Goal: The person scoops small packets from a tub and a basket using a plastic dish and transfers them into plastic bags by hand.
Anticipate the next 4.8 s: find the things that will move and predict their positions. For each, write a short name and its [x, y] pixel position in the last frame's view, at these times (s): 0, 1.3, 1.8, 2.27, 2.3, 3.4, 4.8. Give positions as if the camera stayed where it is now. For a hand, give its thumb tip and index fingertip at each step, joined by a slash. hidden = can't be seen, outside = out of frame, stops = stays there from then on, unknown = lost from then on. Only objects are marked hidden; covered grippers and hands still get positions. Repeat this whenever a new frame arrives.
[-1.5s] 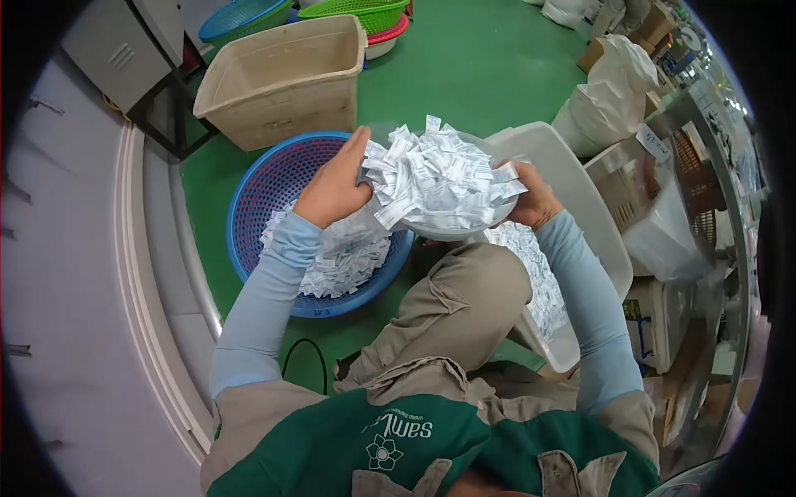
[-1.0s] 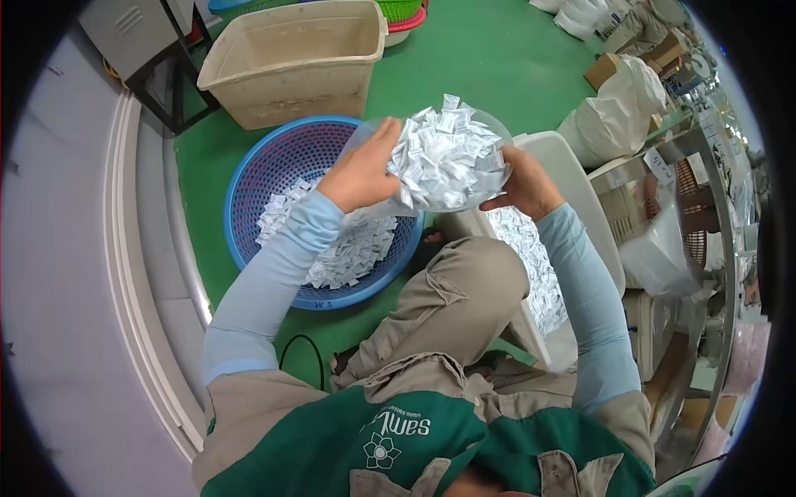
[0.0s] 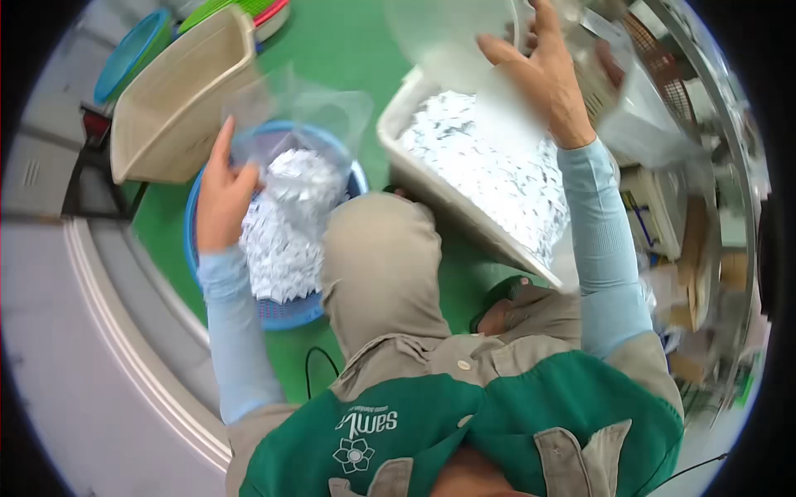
translucent round plastic dish: [458, 31] [507, 167] [492, 150] [494, 152] [494, 150] [339, 135] [522, 141]
clear plastic bag of packets: [302, 155] [300, 121] [300, 121] [300, 121] [300, 121] [325, 175] [288, 143]
left hand: [257, 171]/[235, 125] [398, 174]/[420, 125] [441, 150]/[411, 112] [547, 141]/[531, 104] [545, 135]/[531, 97] [314, 189]/[277, 138] [435, 134]/[441, 120]
right hand: [481, 46]/outside [498, 189]/[526, 158] [494, 151]/[505, 147] [508, 173]/[499, 163] [510, 174]/[502, 164] [346, 144]/[375, 97] [517, 160]/[512, 125]

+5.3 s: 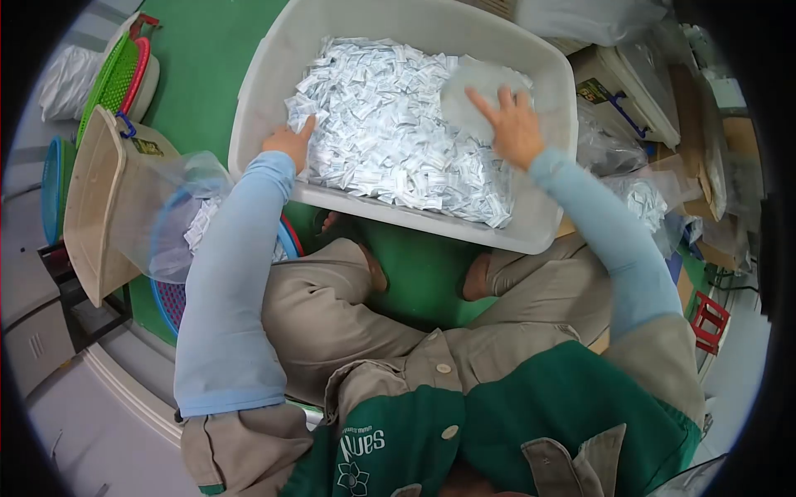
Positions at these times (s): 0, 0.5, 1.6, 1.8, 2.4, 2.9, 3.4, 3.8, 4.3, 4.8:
translucent round plastic dish: [483, 99] [433, 100] [440, 121] [469, 128] [460, 145] [422, 114] [409, 112] [457, 106] [387, 103] [255, 177]
clear plastic bag of packets: [177, 217] [177, 217] [177, 217] [177, 217] [177, 217] [177, 217] [177, 217] [177, 217] [203, 228] [209, 265]
left hand: [293, 151]/[310, 116] [316, 184]/[323, 115] [380, 167]/[367, 111] [438, 164]/[435, 111] [380, 199]/[378, 128] [392, 136]/[382, 80] [266, 112]/[249, 48] [190, 255]/[159, 237] [213, 281]/[169, 264] [229, 277]/[161, 281]
right hand: [500, 123]/[473, 80] [444, 135]/[447, 77] [443, 149]/[470, 101] [491, 144]/[493, 99] [484, 171]/[487, 120] [447, 135]/[452, 108] [458, 134]/[442, 118] [496, 126]/[470, 115] [458, 92]/[424, 93] [285, 117]/[278, 136]

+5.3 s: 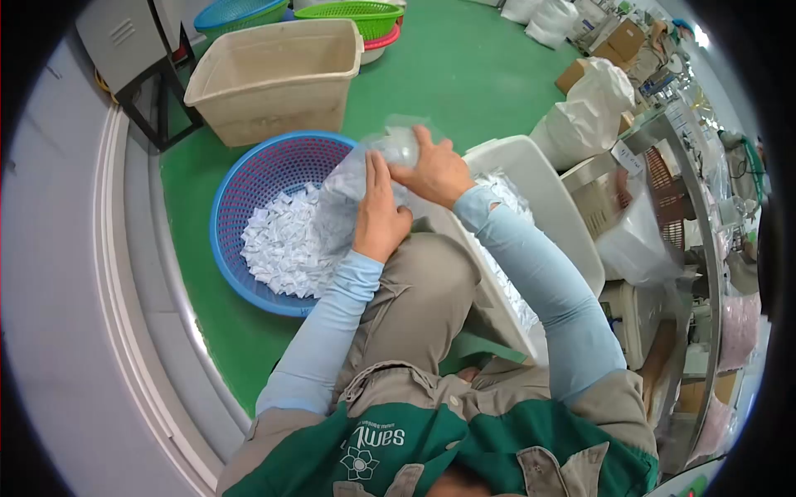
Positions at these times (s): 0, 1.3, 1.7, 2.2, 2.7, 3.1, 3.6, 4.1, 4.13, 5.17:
translucent round plastic dish: [398, 149] [507, 220] [504, 240] [523, 254] [528, 273] [516, 268] [540, 242] [462, 181] [454, 179] [511, 62]
clear plastic bag of packets: [358, 193] [430, 149] [430, 149] [430, 149] [430, 149] [430, 149] [401, 169] [370, 172] [368, 172] [475, 115]
left hand: [395, 205]/[373, 152] [519, 147]/[530, 117] [491, 184]/[500, 179] [438, 212]/[464, 198] [506, 275]/[522, 245] [566, 199]/[574, 180] [392, 166]/[396, 144] [385, 193]/[373, 142] [384, 195]/[372, 144] [501, 31]/outside
right hand: [396, 166]/[424, 131] [520, 235]/[511, 202] [511, 268]/[519, 230] [516, 273]/[545, 254] [535, 279]/[536, 274] [531, 283]/[529, 276] [561, 255]/[547, 243] [501, 166]/[486, 170] [493, 162]/[477, 170] [559, 97]/[556, 88]

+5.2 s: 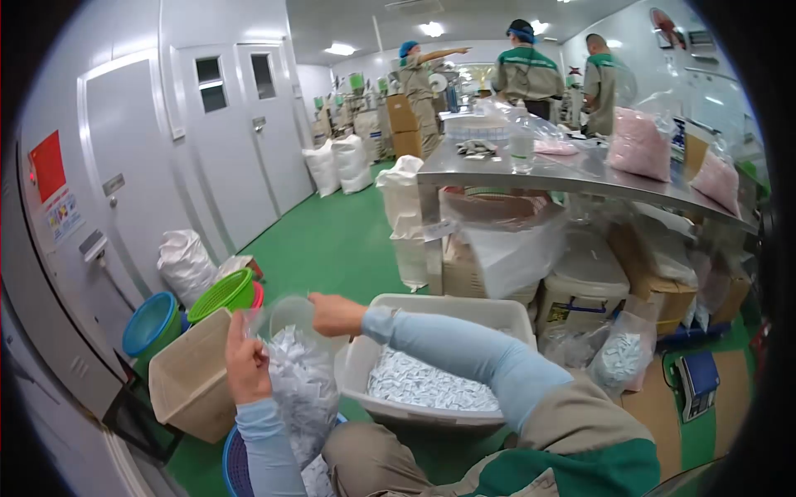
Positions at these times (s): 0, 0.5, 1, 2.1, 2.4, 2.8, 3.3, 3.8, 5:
translucent round plastic dish: [292, 321] [470, 326] [619, 312] [609, 363] [632, 348] [604, 467] [612, 448] stops
clear plastic bag of packets: [296, 385] [491, 361] [620, 315] [602, 375] [602, 373] [600, 374] [603, 378] stops

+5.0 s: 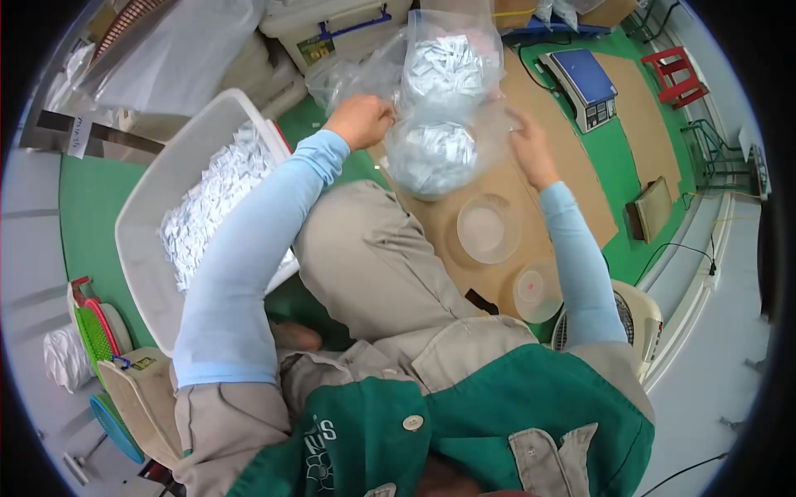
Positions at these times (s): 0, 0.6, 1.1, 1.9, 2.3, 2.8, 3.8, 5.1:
translucent round plastic dish: [489, 229] [489, 229] [489, 229] [492, 221] [608, 191] [113, 400] [234, 401] [188, 439]
clear plastic bag of packets: [434, 152] [453, 123] [460, 139] [430, 286] stops
left hand: [392, 118]/[388, 111] [399, 82]/[397, 86] [401, 97]/[427, 88] [164, 191]/[165, 142] [252, 469]/[249, 489] [280, 466]/[277, 483] [258, 419]/[266, 433] [172, 496]/[163, 470]
right hand: [521, 126]/[519, 96] [555, 94]/[552, 63] [507, 112]/[506, 81] [492, 255]/[494, 249] [591, 187]/[577, 166] [128, 414]/[107, 369] [238, 421]/[212, 404] [175, 452]/[179, 448]

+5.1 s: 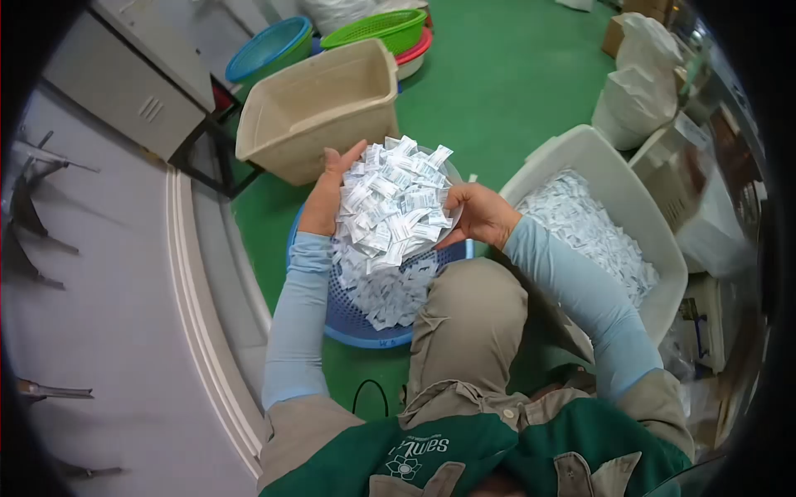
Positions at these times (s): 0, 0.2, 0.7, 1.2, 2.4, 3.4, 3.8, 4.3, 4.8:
translucent round plastic dish: [400, 203] [544, 196] [709, 329] [691, 439] [671, 433] [641, 470] stops
clear plastic bag of packets: [702, 440] [702, 440] [702, 440] [702, 440] [667, 424] [682, 436] [688, 432] stops
left hand: [327, 148]/[370, 147] [513, 94]/[542, 113] [746, 253]/[737, 265] [739, 379]/[724, 387] [663, 407]/[674, 404] [681, 395]/[688, 384] [681, 394]/[690, 384] [675, 400]/[689, 393] [703, 397]/[701, 397]
right hand: [448, 203]/[426, 201] [604, 232]/[581, 212] [721, 369]/[715, 360] [687, 472]/[691, 454] [685, 432]/[680, 446] [576, 444]/[572, 449] [566, 420]/[570, 417] [686, 443]/[697, 443] [685, 460]/[691, 454]

